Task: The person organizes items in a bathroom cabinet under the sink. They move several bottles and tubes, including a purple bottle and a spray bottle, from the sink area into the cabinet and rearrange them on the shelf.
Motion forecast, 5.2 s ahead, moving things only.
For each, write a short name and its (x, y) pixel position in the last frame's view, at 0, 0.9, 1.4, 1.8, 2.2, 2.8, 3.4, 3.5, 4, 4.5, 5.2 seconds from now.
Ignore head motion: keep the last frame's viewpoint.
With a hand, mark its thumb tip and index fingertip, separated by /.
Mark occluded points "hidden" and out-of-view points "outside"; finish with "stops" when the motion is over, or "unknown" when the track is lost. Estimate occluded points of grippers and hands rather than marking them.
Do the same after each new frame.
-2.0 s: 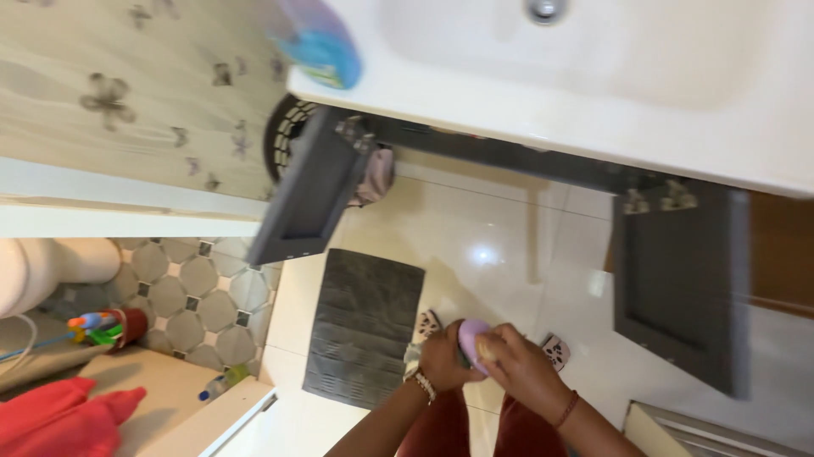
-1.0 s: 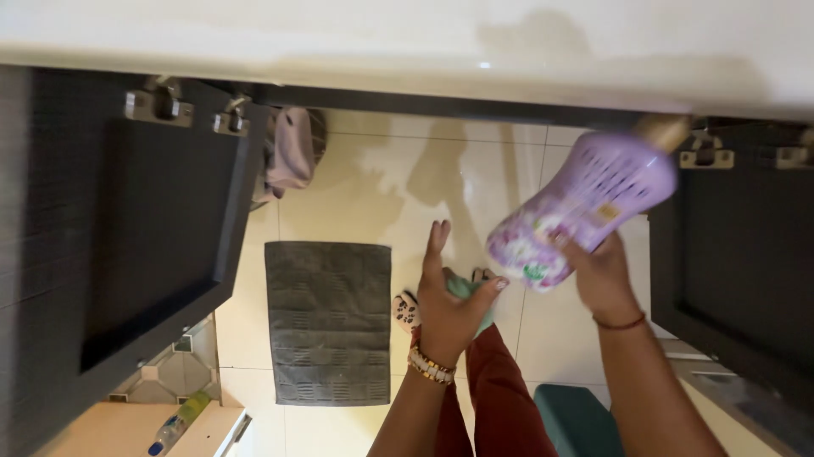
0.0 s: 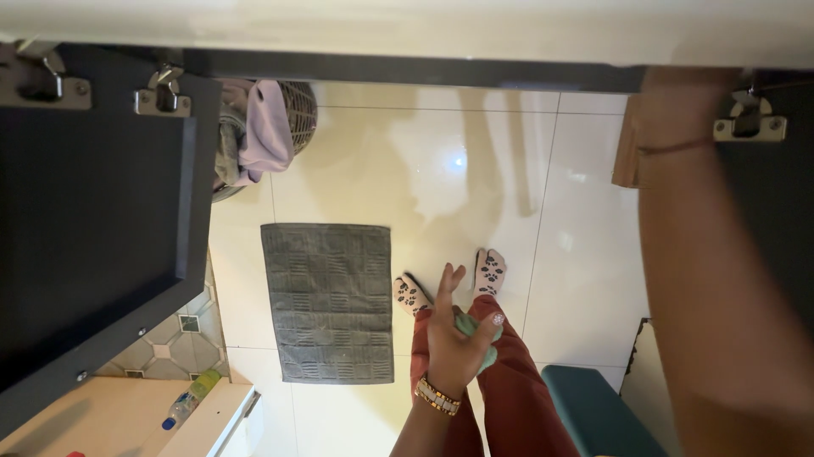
lilac bottle with gold cap: hidden (618, 86) (662, 46) (662, 54) (641, 95) (626, 49) (579, 164) (541, 214) (467, 275) (508, 285) (478, 247)
green cleaning cloth: (477, 339) (486, 334) (482, 341) (485, 339) (482, 321) (479, 331) (475, 320) (475, 317) (463, 321) (474, 316) (492, 307)
left hand: (496, 317)/(445, 266) (501, 311)/(457, 265) (495, 317)/(454, 271) (500, 315)/(456, 271) (496, 298)/(453, 245) (492, 306)/(452, 260) (492, 298)/(445, 244) (502, 299)/(448, 237) (502, 304)/(476, 268) (531, 303)/(479, 238) (521, 270)/(474, 221)
right hand: (673, 43)/(693, 33) (704, 55)/(692, 36) (653, 66)/(731, 20) (643, 71)/(710, 28) (646, 107)/(675, 66) (686, 29)/outside (562, 217)/(590, 163) (534, 256)/(553, 203) (496, 316)/(497, 245) (532, 292)/(528, 208) (647, 55)/outside

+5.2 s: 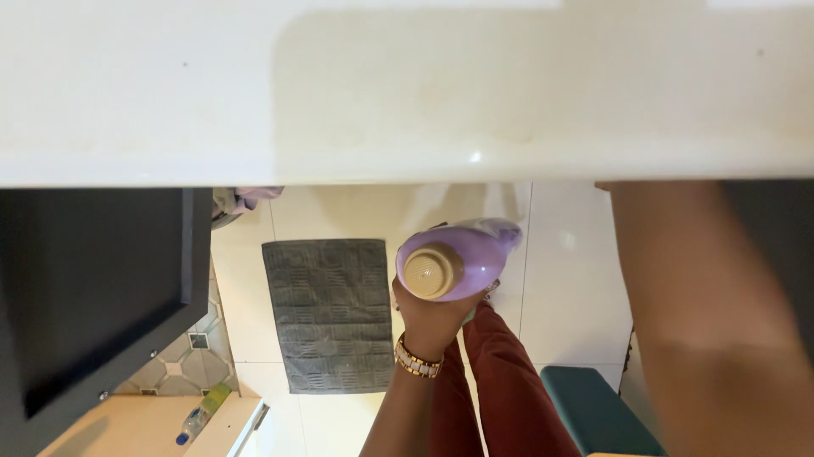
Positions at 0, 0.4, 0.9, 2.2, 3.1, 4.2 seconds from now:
lilac bottle with gold cap: (454, 263) (448, 282) (417, 306) (556, 302) (537, 117) hidden
green cleaning cloth: (468, 315) hidden hidden (509, 323) (448, 371) (455, 373)
round dark purple spray bottle: hidden hidden (636, 297) outside hidden hidden
left hand: (491, 282)/(449, 241) (482, 299)/(444, 261) (446, 326)/(418, 294) (550, 345)/(528, 257) (475, 356)/(439, 292) (478, 355)/(443, 295)
right hand: (593, 89)/(628, 32) (571, 131)/(602, 96) (675, 332)/(733, 303) (535, 332)/(555, 280) (648, 67)/(657, 53) unknown

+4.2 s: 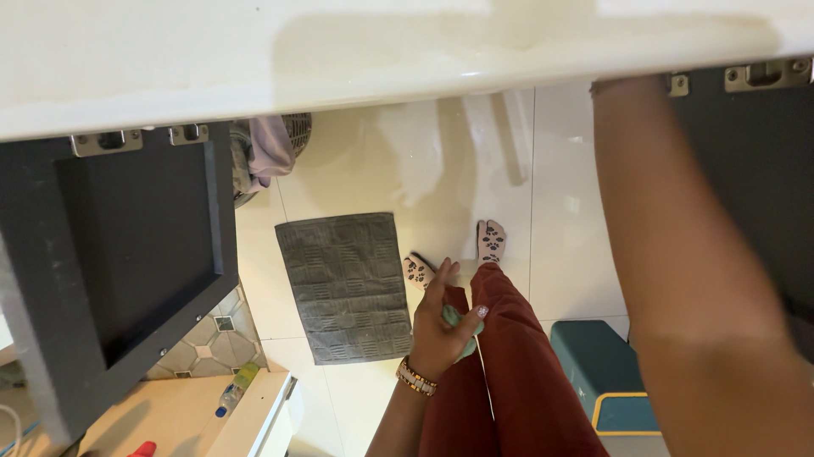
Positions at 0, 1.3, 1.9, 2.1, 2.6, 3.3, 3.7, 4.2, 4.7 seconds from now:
green cleaning cloth: (462, 328) (469, 317) (467, 317) (469, 318) (462, 322) (431, 306) (407, 303) outside outside
left hand: (482, 310)/(446, 257) (488, 298)/(454, 249) (482, 297)/(449, 251) (485, 298)/(450, 251) (477, 300)/(444, 256) (405, 277)/(394, 258) (390, 305)/(367, 270) (388, 337)/(330, 303) (388, 344)/(315, 305)

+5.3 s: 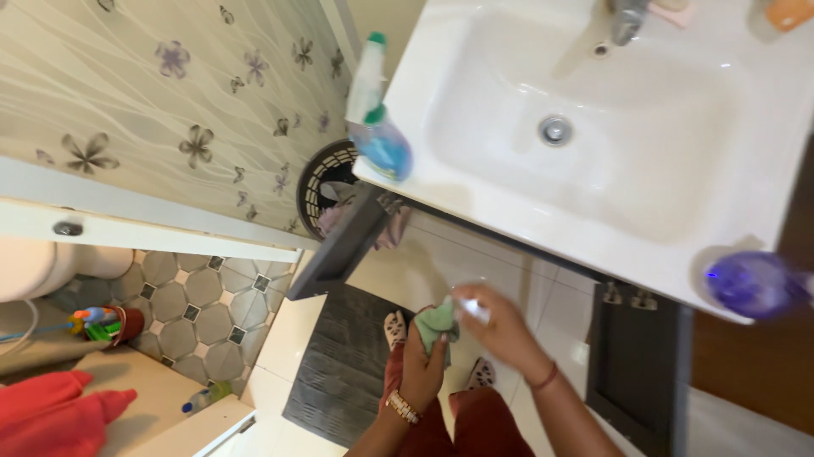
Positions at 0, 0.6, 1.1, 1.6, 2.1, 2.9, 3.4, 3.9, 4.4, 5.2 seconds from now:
green cleaning cloth: (436, 325) (379, 323) (402, 335) (434, 360) (359, 354) (346, 327) (364, 347) (299, 272) (344, 250) (358, 275)
blue Cling spray bottle: (379, 137) (437, 211) (463, 342) (480, 355) (388, 348) (380, 364) (362, 396) (327, 354) (335, 348) (336, 350)
left hand: (445, 339)/(436, 309) (375, 332)/(376, 303) (397, 336)/(399, 318) (430, 358)/(421, 330) (359, 348)/(350, 329) (369, 371)/(365, 345) (359, 386)/(361, 362) (324, 345)/(326, 322) (328, 335)/(330, 318) (342, 339)/(340, 324)
right hand: (458, 311)/(454, 291) (406, 198)/(448, 157) (450, 327)/(455, 306) (469, 332)/(476, 317) (365, 339)/(372, 322) (340, 358)/(351, 329) (374, 354)/(358, 330) (335, 273)/(331, 246) (361, 260)/(357, 247) (371, 280)/(368, 261)

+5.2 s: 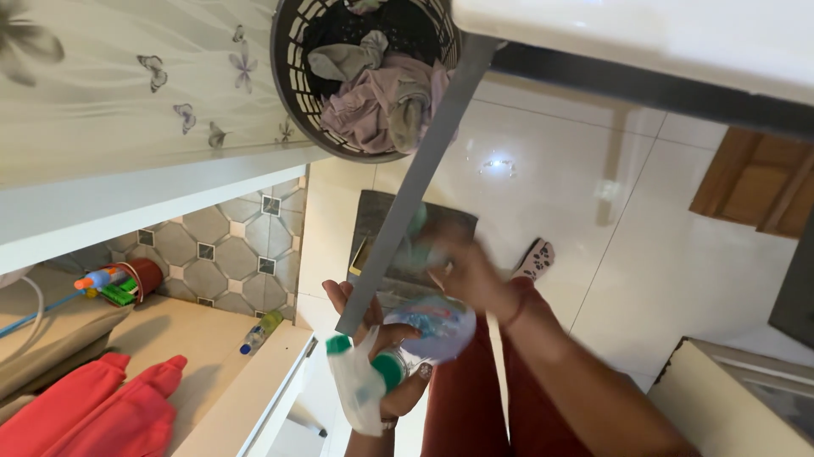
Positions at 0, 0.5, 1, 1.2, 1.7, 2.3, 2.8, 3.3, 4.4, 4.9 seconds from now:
green cleaning cloth: (417, 241) (454, 256) outside (798, 330) outside (781, 379) (705, 296) (638, 268) (573, 305) (584, 307)
blue Cling spray bottle: (407, 348) (421, 343) (538, 346) (583, 356) (637, 360) (745, 410) (698, 338) (760, 235) hidden hidden
left hand: (426, 357)/(416, 334) (435, 354)/(420, 330) (547, 360)/(532, 321) (595, 370)/(589, 334) (650, 378)/(633, 322) (752, 440)/(759, 360) (725, 366)/(708, 316) (658, 316)/(651, 275) (593, 351)/(589, 317) (606, 354)/(603, 320)
right hand: (437, 243)/(429, 218) (471, 277)/(463, 255) outside outside outside outside/(804, 419) (704, 378)/(733, 337) (771, 233)/(811, 221) unknown

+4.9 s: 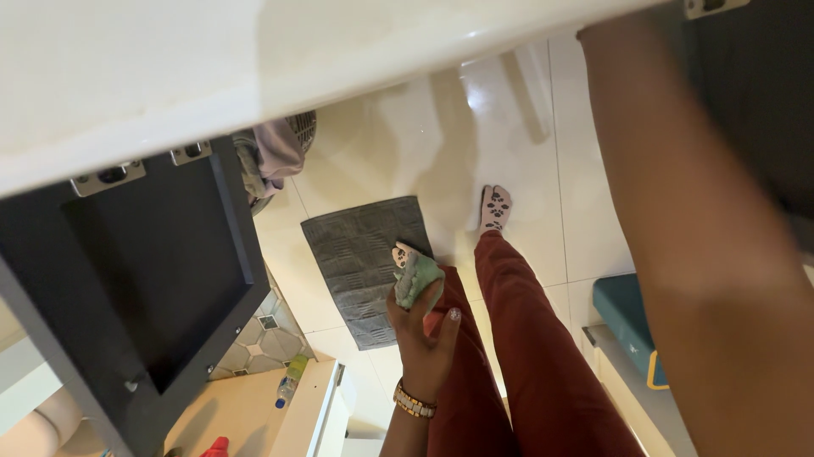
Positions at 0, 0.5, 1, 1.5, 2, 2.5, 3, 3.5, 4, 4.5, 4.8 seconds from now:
green cleaning cloth: (417, 279) (417, 274) (439, 204) (473, 199) (484, 217) (486, 237) (483, 242) (485, 240) (431, 256) (401, 326) (355, 343)
blue Cling spray bottle: hidden hidden (492, 214) (535, 171) (635, 2) outside outside outside (530, 141) (423, 342) (367, 373)
left hand: (455, 314)/(439, 283) (458, 305)/(436, 275) (495, 260)/(457, 202) (502, 244)/(493, 203) (502, 254)/(495, 228) (504, 271)/(500, 245) (500, 274)/(497, 251) (506, 276)/(501, 250) (452, 281)/(446, 258) (413, 382)/(407, 305) (374, 346)/(360, 295)

